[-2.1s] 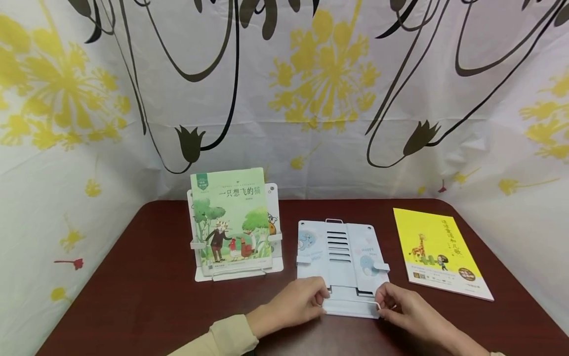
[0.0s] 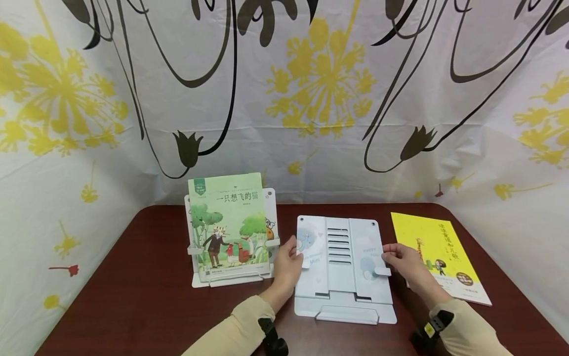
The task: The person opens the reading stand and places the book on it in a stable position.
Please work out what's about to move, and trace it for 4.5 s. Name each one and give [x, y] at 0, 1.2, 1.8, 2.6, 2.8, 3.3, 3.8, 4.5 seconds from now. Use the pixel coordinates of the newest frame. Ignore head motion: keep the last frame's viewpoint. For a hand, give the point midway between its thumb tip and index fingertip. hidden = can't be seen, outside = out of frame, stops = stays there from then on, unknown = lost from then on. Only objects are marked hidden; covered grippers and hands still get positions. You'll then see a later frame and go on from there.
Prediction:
light blue folding reading stand: [341, 265] [347, 260] [347, 256] [348, 260] [349, 262] [349, 265] [346, 273] [341, 284]
left hand: [302, 245] [306, 239] [306, 231] [369, 216] [373, 219] [379, 225] [377, 242] [365, 259]
right hand: [388, 253] [400, 252] [402, 254] [404, 260] [404, 261] [410, 262] [410, 253] [389, 250]

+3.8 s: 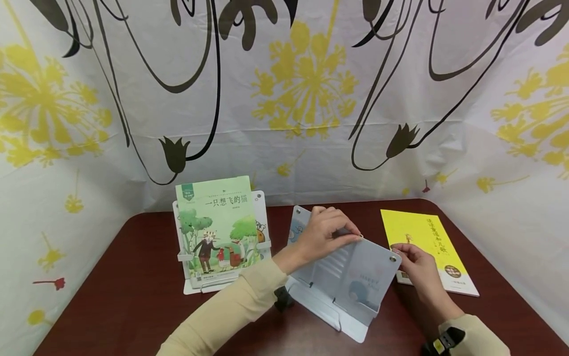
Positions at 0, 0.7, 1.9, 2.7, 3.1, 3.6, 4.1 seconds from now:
light blue folding reading stand: [336, 271] [332, 282] [339, 282] [336, 287] [333, 287] stops
left hand: [364, 238] [353, 256] [357, 254] [342, 253] [340, 254] [343, 256] [350, 257]
right hand: [398, 247] [378, 246] [406, 254] [389, 292] [379, 300] [375, 309] [367, 313]

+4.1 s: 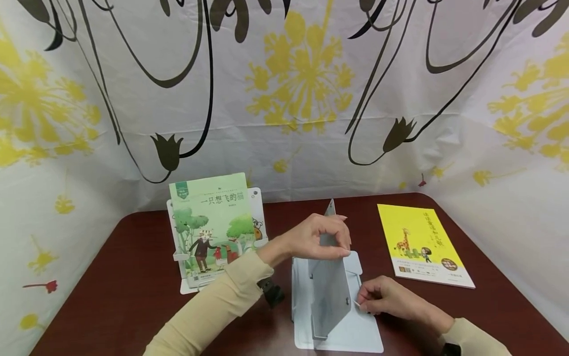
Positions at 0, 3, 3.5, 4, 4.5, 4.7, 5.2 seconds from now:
light blue folding reading stand: [333, 288] [334, 284] [333, 279] [333, 270] [329, 244] [328, 237] [326, 230]
left hand: [349, 255] [372, 254] [340, 220] [330, 217] [304, 211] [297, 215] [294, 226]
right hand: [366, 308] [357, 305] [343, 323] [355, 316] [380, 263] [379, 243] [373, 222]

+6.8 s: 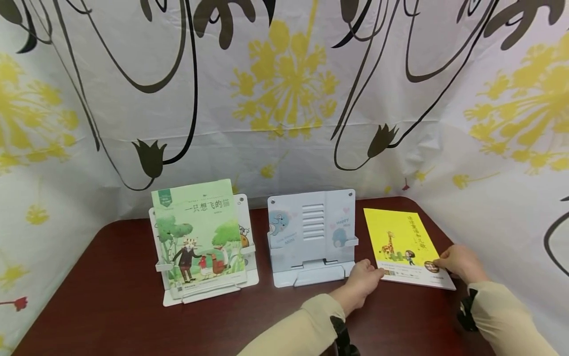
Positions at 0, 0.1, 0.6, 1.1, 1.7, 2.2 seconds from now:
yellow book with giraffe cover: [405, 245] [405, 245] [404, 247] [416, 239] [380, 197] [326, 188]
left hand: [383, 267] [385, 267] [393, 265] [391, 275] [351, 231] [296, 214]
right hand: [444, 267] [444, 267] [444, 269] [441, 260] [409, 213] [362, 203]

